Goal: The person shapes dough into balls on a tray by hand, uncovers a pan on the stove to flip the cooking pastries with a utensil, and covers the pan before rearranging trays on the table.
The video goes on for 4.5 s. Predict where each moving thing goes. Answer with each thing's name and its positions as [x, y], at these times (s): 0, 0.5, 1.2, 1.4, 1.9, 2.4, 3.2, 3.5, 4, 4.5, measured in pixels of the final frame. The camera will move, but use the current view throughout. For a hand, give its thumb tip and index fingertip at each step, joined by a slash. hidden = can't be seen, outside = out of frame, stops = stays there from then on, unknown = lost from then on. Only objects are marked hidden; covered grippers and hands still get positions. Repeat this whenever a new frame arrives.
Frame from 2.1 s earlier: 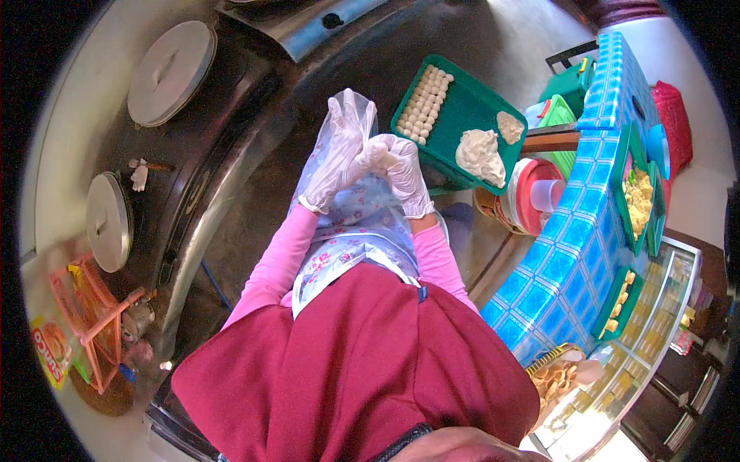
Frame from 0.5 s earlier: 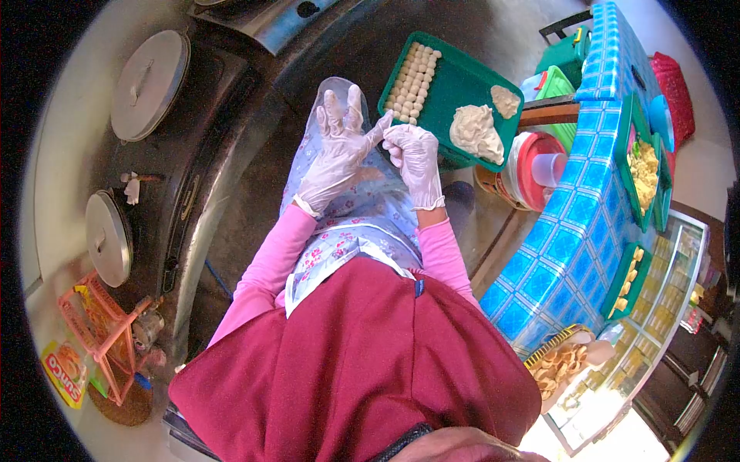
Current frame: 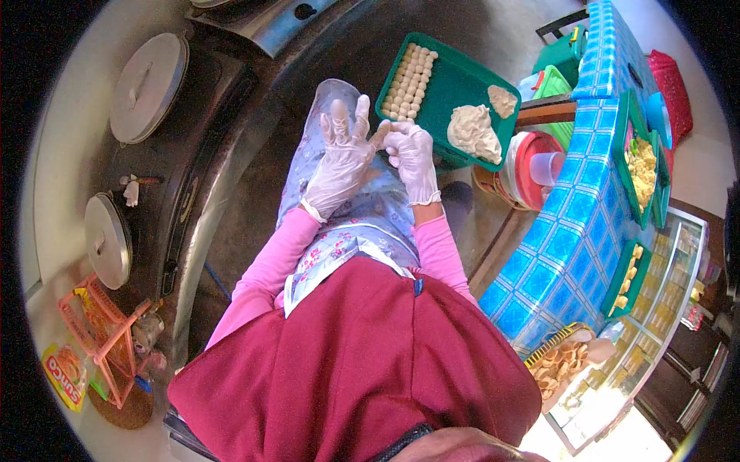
left hand: [374, 168]/[386, 123] [365, 157]/[377, 118] [380, 150]/[390, 120] [401, 173]/[382, 103] [367, 159]/[378, 99] [368, 136]/[379, 107] [380, 121]/[375, 106] [377, 128]/[382, 109] [318, 142]/[307, 128] [267, 198]/[261, 198]
right hand: [386, 138]/[386, 134] [376, 147]/[376, 153] [366, 138]/[361, 130] [380, 135]/[372, 130] [382, 149]/[376, 148] [371, 147]/[366, 149] [355, 152]/[359, 157] [347, 169]/[356, 163] [287, 159]/[278, 139] [234, 223]/[240, 217]

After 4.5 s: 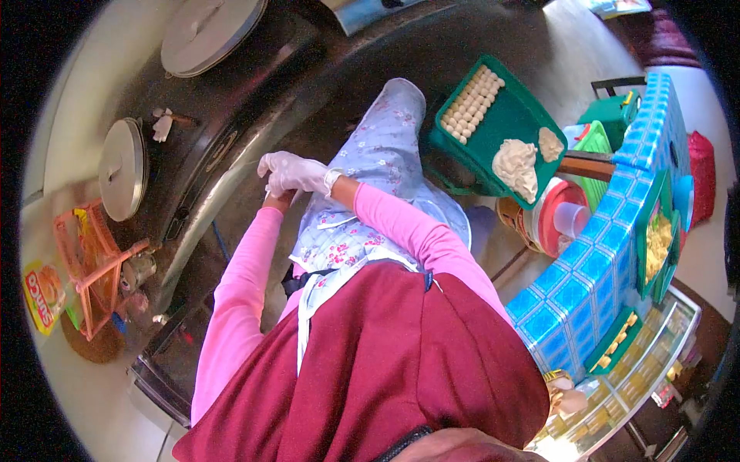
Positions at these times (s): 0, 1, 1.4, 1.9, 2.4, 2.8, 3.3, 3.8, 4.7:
left hand: [301, 172]/[294, 170] [305, 169]/[309, 166] [302, 176]/[306, 172] [295, 169]/[302, 166] [289, 176]/[297, 172] [287, 181]/[295, 177] [286, 183]/[294, 178] [285, 178]/[294, 174] [277, 157]/[287, 152]
right hand: [266, 188]/[273, 184] [277, 203]/[282, 202] [275, 211]/[279, 210] [282, 195]/[285, 192] [278, 207]/[277, 202] [281, 228]/[278, 223] [279, 216]/[278, 210] [272, 201]/[279, 196] [282, 185]/[279, 169]

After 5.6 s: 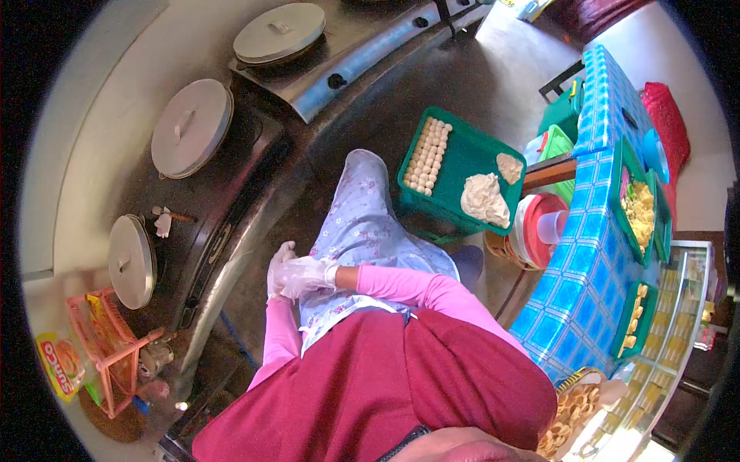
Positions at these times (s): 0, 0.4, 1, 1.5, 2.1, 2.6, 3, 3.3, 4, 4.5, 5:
left hand: [290, 249]/[294, 245] [376, 177]/[372, 171] [429, 203]/[427, 202] [322, 217]/[319, 211] [321, 233]/[315, 228] [319, 224]/[311, 217] [317, 232]/[317, 218] [259, 188]/[262, 186] [133, 257]/[116, 265] [153, 332]/[149, 332] [155, 331]/[155, 332]
right hand: [286, 290]/[290, 290] [411, 185]/[407, 184] [449, 210]/[452, 208] [318, 201]/[312, 191] [297, 240]/[305, 232] [307, 211]/[310, 205] [305, 212]/[299, 196] [316, 198]/[318, 183] [392, 191]/[392, 181] [395, 181]/[403, 173] [388, 198]/[395, 194]

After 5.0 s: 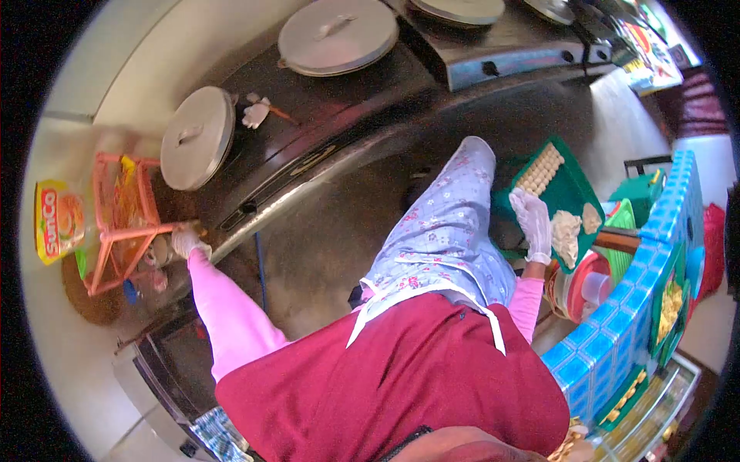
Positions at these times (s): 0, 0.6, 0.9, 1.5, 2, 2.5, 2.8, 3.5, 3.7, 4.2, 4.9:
small glass jar of oil: [193, 231] [299, 223] [423, 181] [537, 178] [537, 169] [529, 156] [535, 154] [537, 160] [533, 159] [534, 175] [532, 171]
left hand: [183, 222]/[182, 222] [298, 226]/[294, 218] [444, 186]/[435, 156] [534, 179]/[551, 170] [538, 165]/[554, 162] [536, 157]/[549, 156] [535, 161]/[548, 146] [545, 182]/[553, 161] [537, 179]/[546, 159] [534, 175]/[552, 170] [534, 170]/[551, 165]
right hand: [513, 197]/[515, 196] [376, 236]/[368, 179] [407, 208]/[420, 160] [567, 191]/[560, 187] [555, 185]/[556, 181] [544, 184]/[548, 178] [556, 162]/[557, 154] [527, 181]/[541, 163] [524, 194]/[531, 175] [563, 190]/[555, 186] [546, 186]/[546, 183]

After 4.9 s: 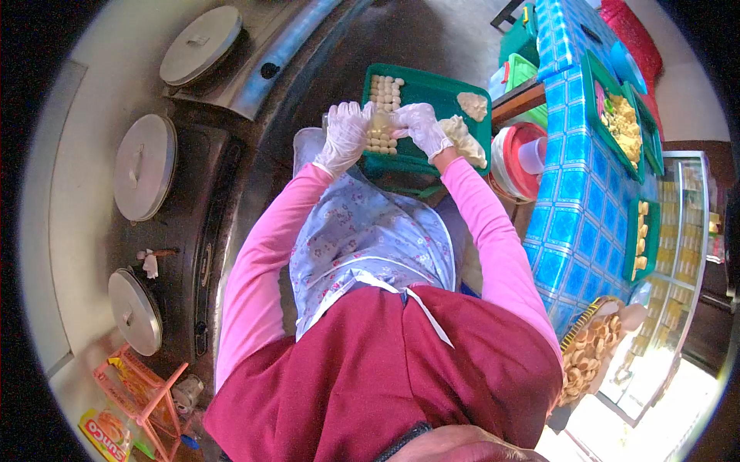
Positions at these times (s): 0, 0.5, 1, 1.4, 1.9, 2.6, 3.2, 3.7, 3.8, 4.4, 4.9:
small glass jar of oil: [365, 121] [339, 116] [244, 187] [196, 296] [194, 383] [198, 368] [194, 369] [197, 366] [195, 365] [192, 367] [189, 367]
large lump of white dough: [464, 140] [464, 140] [464, 140] [464, 140] [464, 140] [452, 142] [457, 145] [448, 140] [448, 140] [450, 143] [456, 147]
left hand: [358, 123]/[369, 105] [348, 134]/[336, 107] [265, 191]/[237, 177] [199, 280]/[182, 290] [187, 385]/[197, 399] [183, 373]/[191, 377] [183, 364]/[184, 372] [187, 359]/[189, 370] [184, 362]/[187, 369] [180, 363]/[179, 368] [183, 363]/[183, 364]
right hand: [390, 122]/[389, 118] [376, 142]/[370, 119] [369, 110]/[371, 87] [400, 146]/[400, 141] [372, 139]/[379, 119] [447, 151]/[448, 128] [410, 120]/[415, 124] [442, 143]/[456, 135] [446, 147]/[455, 143] [433, 136]/[440, 116] [427, 134]/[436, 116]

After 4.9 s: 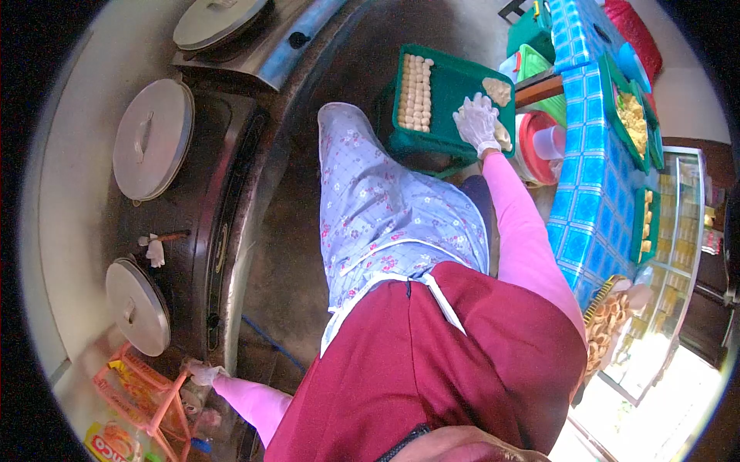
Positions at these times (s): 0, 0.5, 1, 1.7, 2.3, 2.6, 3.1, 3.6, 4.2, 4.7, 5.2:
large lump of white dough: [488, 129] [488, 124] [488, 124] [498, 134] [511, 131] [492, 143] [469, 144] stops
empty green tray: [653, 129] [653, 129] [653, 129] [653, 129] [653, 129] [653, 129] [653, 129] [653, 129] [653, 129] [659, 144] hidden
left hand: [191, 361]/[191, 362] [210, 376]/[213, 380] [225, 341]/[218, 344] [310, 167]/[296, 153] [452, 142]/[460, 141] [447, 149]/[452, 148] [440, 150]/[448, 146] [442, 150]/[451, 146] [453, 153]/[454, 144] stops
right hand: [459, 116]/[468, 98] [420, 57]/[423, 65] [402, 97]/[415, 73] [472, 119]/[471, 97] [518, 125]/[521, 119] [491, 162]/[495, 153] [476, 143]/[480, 131] [506, 133]/[511, 123] [647, 139]/[645, 142] [646, 129]/[647, 134] [662, 137]/[664, 140]

